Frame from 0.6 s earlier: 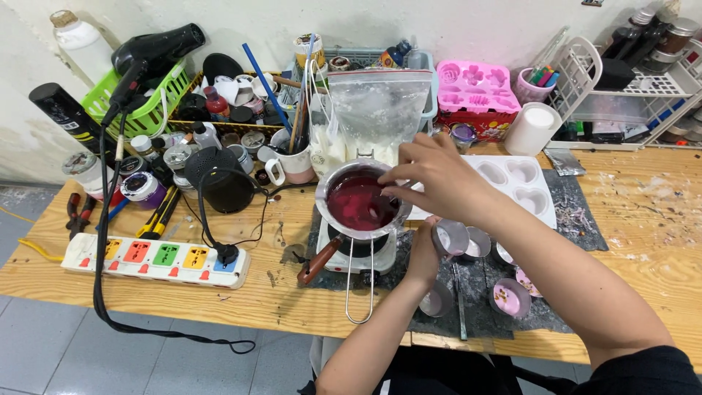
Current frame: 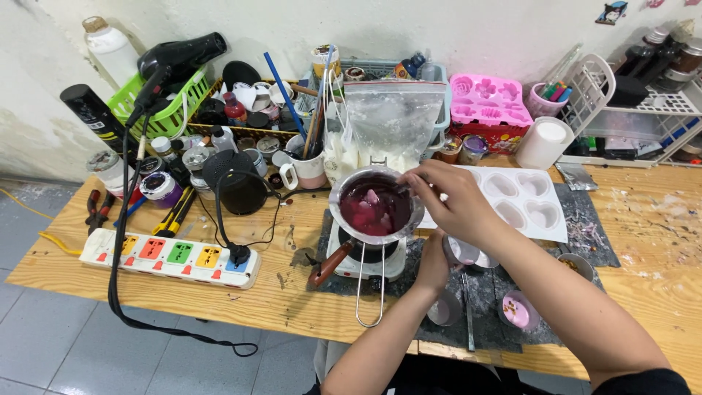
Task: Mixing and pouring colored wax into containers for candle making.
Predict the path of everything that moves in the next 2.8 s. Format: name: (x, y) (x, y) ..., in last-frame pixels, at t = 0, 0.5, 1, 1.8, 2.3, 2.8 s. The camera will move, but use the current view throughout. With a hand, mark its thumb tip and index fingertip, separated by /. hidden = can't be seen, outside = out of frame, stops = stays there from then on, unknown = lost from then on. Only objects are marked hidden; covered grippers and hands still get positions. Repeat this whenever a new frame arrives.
metal spoon: (397, 188) (410, 184) (429, 174) (506, 235) (497, 258) (495, 237)
right hand: (411, 182)/(402, 181) (441, 203)/(430, 193) (468, 167)/(457, 164) (567, 241)/(551, 240) (518, 286)/(512, 275) (532, 245)/(521, 241)

